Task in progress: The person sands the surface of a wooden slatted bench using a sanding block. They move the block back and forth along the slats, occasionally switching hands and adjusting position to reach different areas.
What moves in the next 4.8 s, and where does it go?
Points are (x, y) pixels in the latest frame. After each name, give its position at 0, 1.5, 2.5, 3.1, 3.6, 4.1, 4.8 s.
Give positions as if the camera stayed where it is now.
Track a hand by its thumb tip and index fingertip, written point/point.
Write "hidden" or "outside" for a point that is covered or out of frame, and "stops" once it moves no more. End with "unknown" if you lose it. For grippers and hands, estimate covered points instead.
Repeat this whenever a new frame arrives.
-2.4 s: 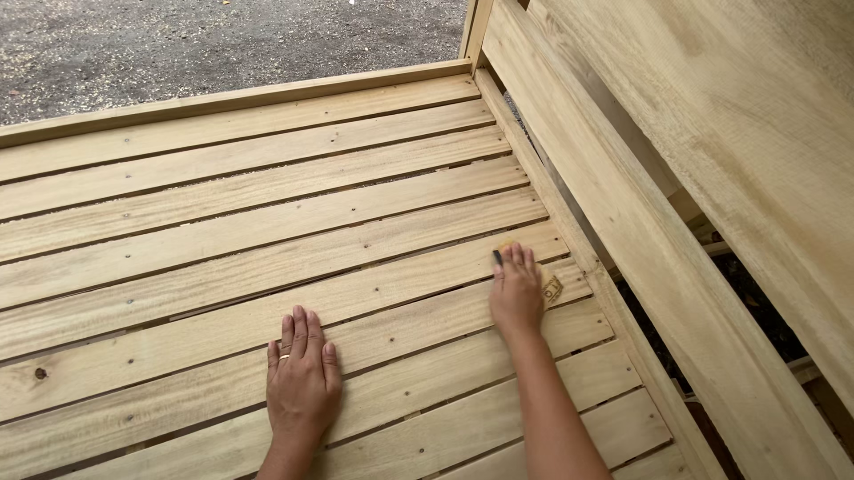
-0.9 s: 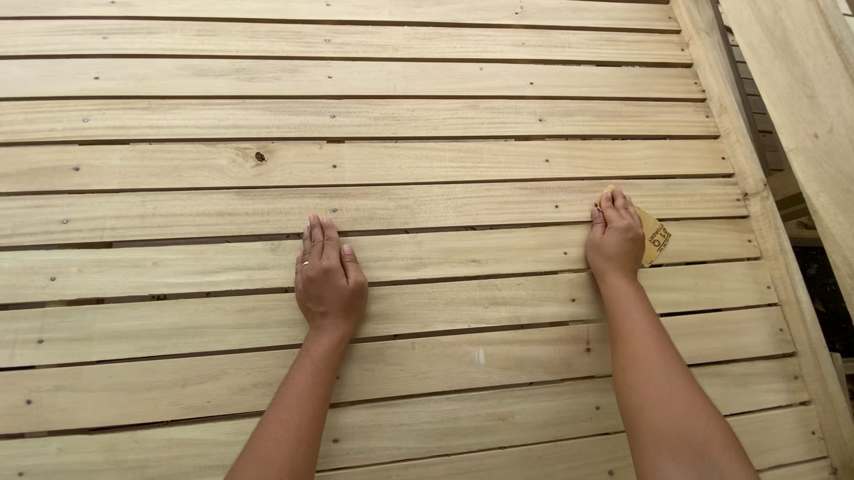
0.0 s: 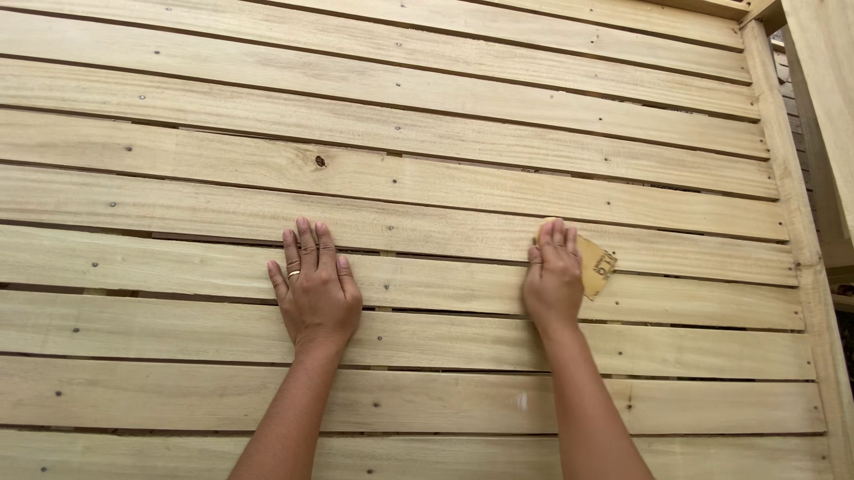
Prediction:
folded tan and black sandpaper: (578, 257) (433, 259) (431, 224) (416, 170) (426, 289) (410, 222) (489, 224)
left hand: (339, 258)/(317, 223) (347, 248)/(326, 216) (349, 250)/(328, 217) (348, 250)/(327, 218) (403, 291)/(401, 260) (417, 237)/(418, 199) (495, 238)/(499, 204)
right hand: (534, 240)/(544, 216) (388, 258)/(387, 231) (389, 226)/(389, 201) (367, 166)/(371, 141) (452, 249)/(431, 251) (605, 286)/(634, 266) (591, 291)/(619, 267)

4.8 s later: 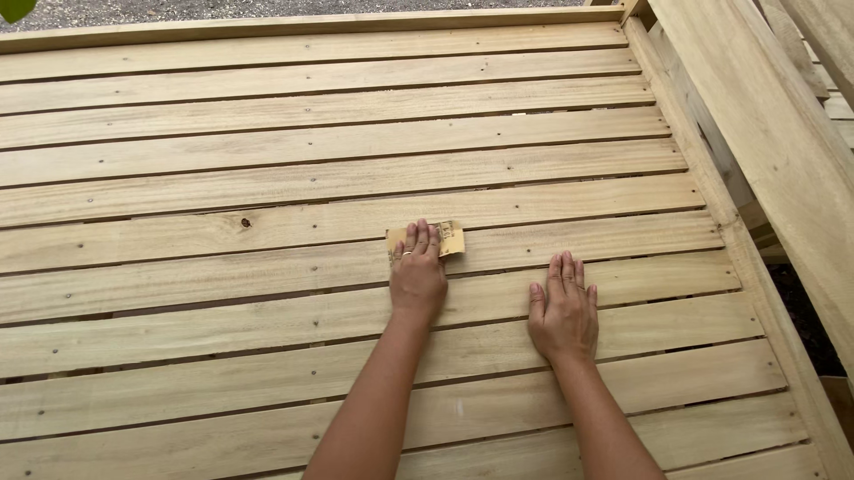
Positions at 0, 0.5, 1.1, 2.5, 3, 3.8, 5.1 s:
folded tan and black sandpaper: (426, 241) (350, 254) (313, 269) (502, 260) (313, 267) (329, 240) (316, 271)
left hand: (434, 252)/(432, 221) (363, 269)/(356, 235) (337, 268)/(326, 244) (506, 279)/(511, 249) (330, 280)/(323, 248) (343, 251)/(334, 221) (338, 283)/(323, 255)
right hand: (535, 284)/(558, 256) (535, 285)/(556, 259) (533, 273)/(553, 253) (535, 284)/(548, 261) (508, 273)/(527, 246) (500, 269)/(520, 245) (513, 271)/(533, 241)

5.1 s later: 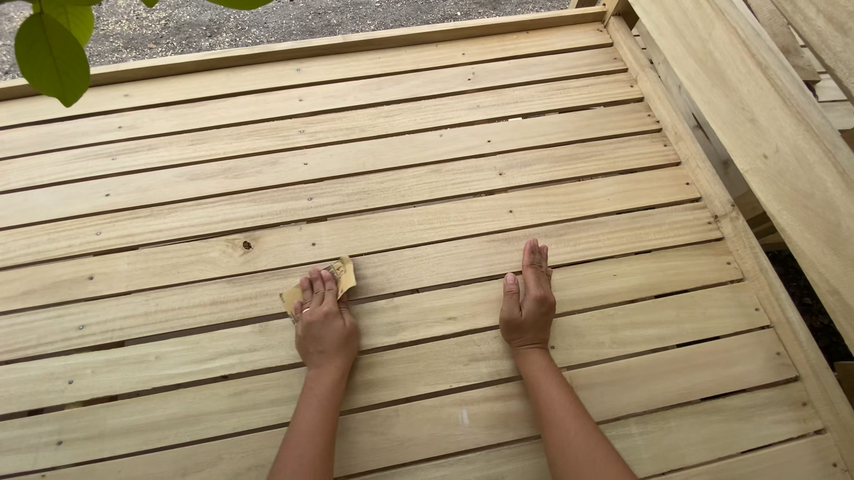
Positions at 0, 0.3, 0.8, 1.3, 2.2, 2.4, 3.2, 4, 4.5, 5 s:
folded tan and black sandpaper: (319, 287) (505, 262) (342, 286) (508, 303) (409, 288) (428, 277) (485, 234) (507, 310) (505, 314) (505, 291)
left hand: (341, 298)/(325, 271) (509, 280)/(508, 248) (363, 297)/(348, 270) (512, 324)/(516, 288) (402, 312)/(419, 278) (417, 304)/(437, 271) (437, 298)/(448, 292) (384, 348)/(335, 324) (384, 346)/(335, 320) unknown
right hand: (512, 274)/(530, 243) (537, 276)/(557, 245) (528, 269)/(547, 240) (590, 309)/(603, 281) (499, 305)/(495, 289) (463, 309)/(458, 301) (540, 241)/(523, 249) (461, 325)/(455, 309) (462, 330)/(451, 311) (454, 304)/(452, 276)

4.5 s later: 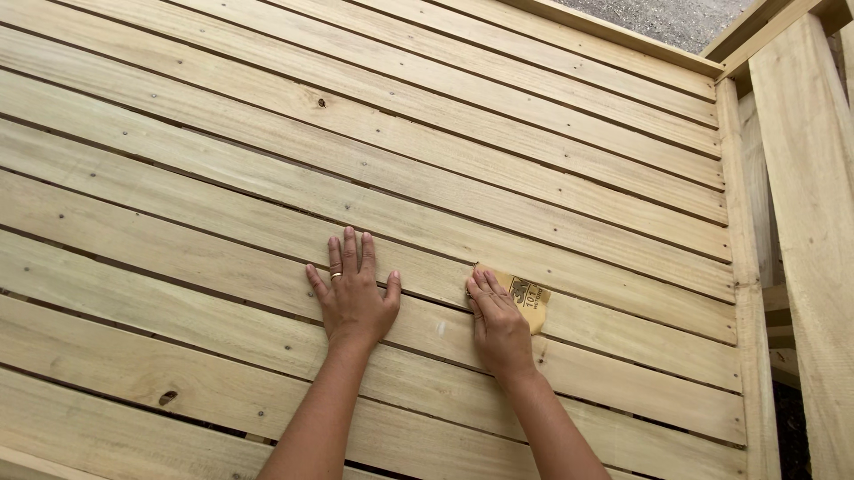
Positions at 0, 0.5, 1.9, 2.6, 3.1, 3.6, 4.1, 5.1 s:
folded tan and black sandpaper: (514, 297) (521, 282) (505, 288) (507, 286) (483, 289) (463, 289) (422, 258) (367, 248)
right hand: (469, 293)/(467, 273) (471, 271)/(480, 247) (465, 290)/(469, 266) (467, 289)/(473, 266) (437, 280)/(444, 254) (415, 287)/(419, 258) (381, 273)/(384, 245) (321, 265)/(318, 234)

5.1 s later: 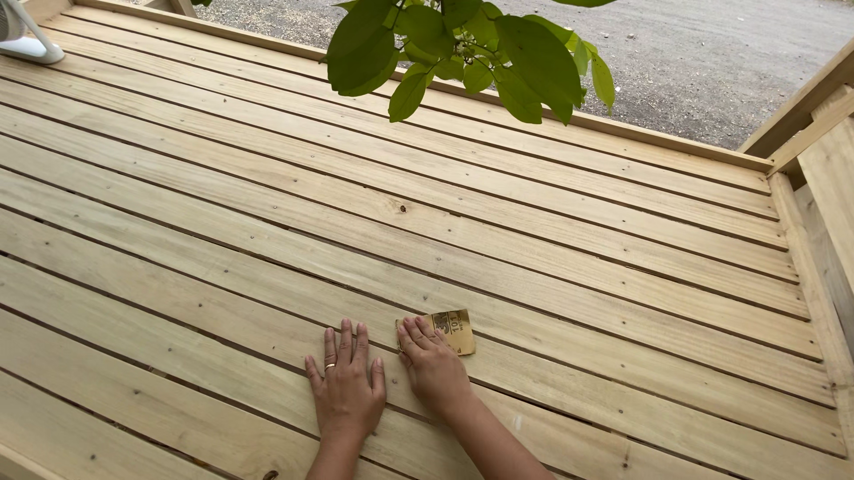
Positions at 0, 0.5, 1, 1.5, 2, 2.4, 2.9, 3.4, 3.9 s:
folded tan and black sandpaper: (438, 335) (440, 340) (481, 355) (505, 387) (500, 353) (496, 321) (538, 375) (530, 359) (505, 345)
left hand: (378, 359)/(358, 323) (376, 358)/(359, 322) (382, 362)/(360, 325) (422, 366)/(406, 329) (423, 363)/(414, 327) (438, 359)/(413, 327) (442, 358)/(410, 324) stops
right hand: (396, 350)/(394, 320) (401, 358)/(398, 329) (439, 366)/(438, 335) (466, 405)/(463, 374) (459, 367)/(456, 340) (456, 328)/(455, 302) (501, 379)/(499, 353) (491, 364)/(488, 339) (469, 357)/(465, 331)

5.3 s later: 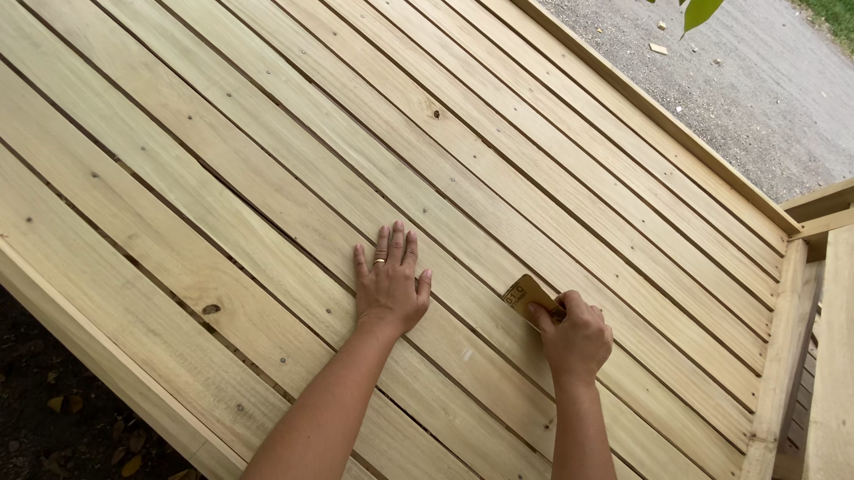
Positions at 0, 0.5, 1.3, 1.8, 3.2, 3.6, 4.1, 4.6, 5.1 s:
folded tan and black sandpaper: (532, 301) (532, 304) (487, 268) (483, 264) (458, 253) (466, 250) (460, 262) (465, 260) (474, 261)
right hand: (531, 304)/(557, 308) (532, 307)/(541, 306) (485, 268)/(498, 270) (485, 258)/(497, 273) (460, 251)/(475, 262) (475, 244)/(484, 257) (462, 259)/(475, 270) (471, 256)/(482, 268) (478, 258)/(489, 272)

